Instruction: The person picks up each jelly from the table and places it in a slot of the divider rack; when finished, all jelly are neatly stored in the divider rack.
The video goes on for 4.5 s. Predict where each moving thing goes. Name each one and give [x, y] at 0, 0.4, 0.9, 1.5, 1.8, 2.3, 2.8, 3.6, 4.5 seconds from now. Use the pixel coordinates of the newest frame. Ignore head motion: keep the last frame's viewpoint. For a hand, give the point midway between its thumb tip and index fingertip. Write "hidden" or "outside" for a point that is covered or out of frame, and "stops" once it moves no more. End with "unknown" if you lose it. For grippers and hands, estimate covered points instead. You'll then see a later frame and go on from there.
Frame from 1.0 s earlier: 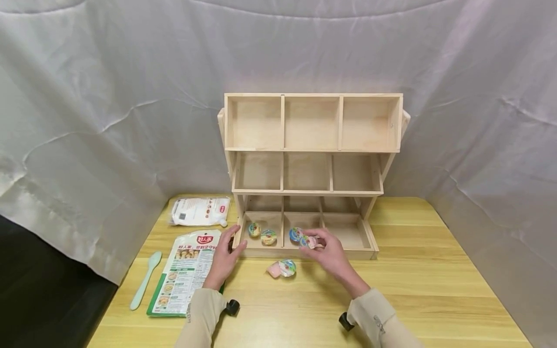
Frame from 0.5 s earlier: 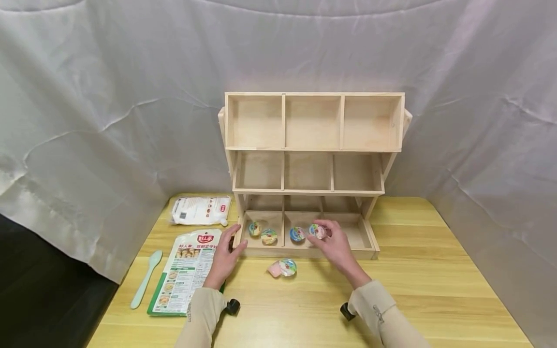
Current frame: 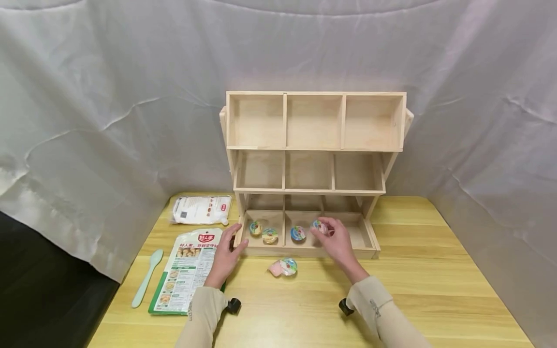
pink jelly cup: [319, 227] [320, 223] [312, 226] [312, 227] [310, 226] stops

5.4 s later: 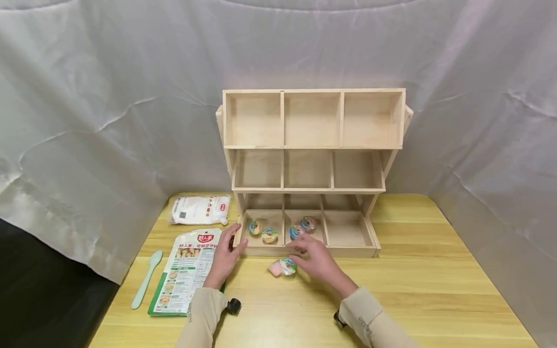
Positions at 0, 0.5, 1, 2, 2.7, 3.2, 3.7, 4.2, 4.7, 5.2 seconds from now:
white jelly cup with green-blue lid: [288, 266] [288, 266] [289, 265] [289, 264] [292, 258] [295, 251] [300, 245] [305, 240] [327, 222] [343, 215]
right hand: [289, 253] [286, 263] [285, 266] [286, 264] [288, 257] [292, 251] [297, 244] [302, 238] [325, 220] [341, 213]

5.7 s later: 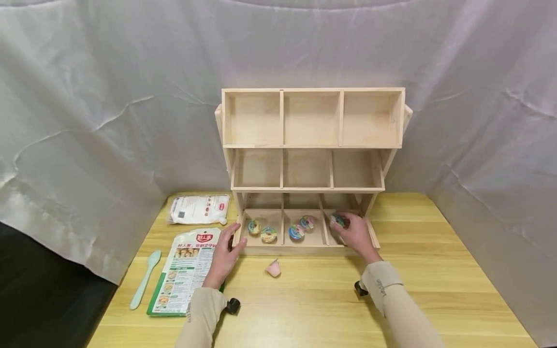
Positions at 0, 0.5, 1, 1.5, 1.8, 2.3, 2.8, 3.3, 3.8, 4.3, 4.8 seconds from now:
pink jelly cup: [273, 269] [273, 269] [273, 269] [273, 269] [273, 269] [273, 269] [273, 269] [274, 268] [275, 267] [279, 265] [284, 255]
right hand: [334, 218] [333, 222] [334, 222] [334, 223] [333, 222] [278, 248] [275, 266] [271, 269] [271, 265] [273, 264] [278, 255]

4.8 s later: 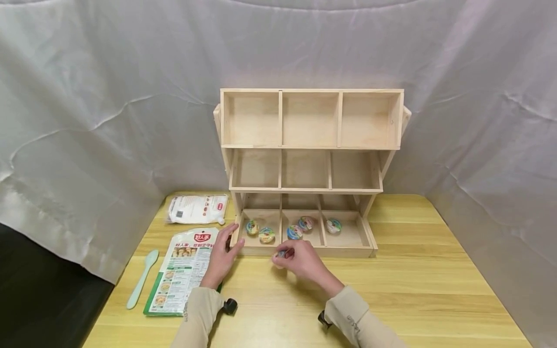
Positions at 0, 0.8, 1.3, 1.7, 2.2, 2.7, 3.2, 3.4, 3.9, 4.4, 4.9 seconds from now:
pink jelly cup: [282, 255] [295, 241] [304, 237] [309, 235] [312, 235] [312, 236] [313, 236] [313, 236] [322, 233] [326, 230] [334, 228]
right hand: [276, 255] [290, 242] [299, 237] [306, 235] [309, 235] [309, 237] [309, 237] [309, 236] [317, 233] [322, 229] [331, 226]

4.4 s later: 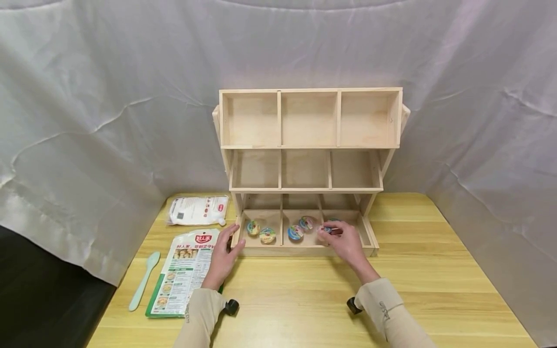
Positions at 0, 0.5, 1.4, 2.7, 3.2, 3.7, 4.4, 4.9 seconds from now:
pink jelly cup: [327, 230] [335, 227] [344, 232] stops
right hand: [322, 229] [331, 225] [343, 229] stops

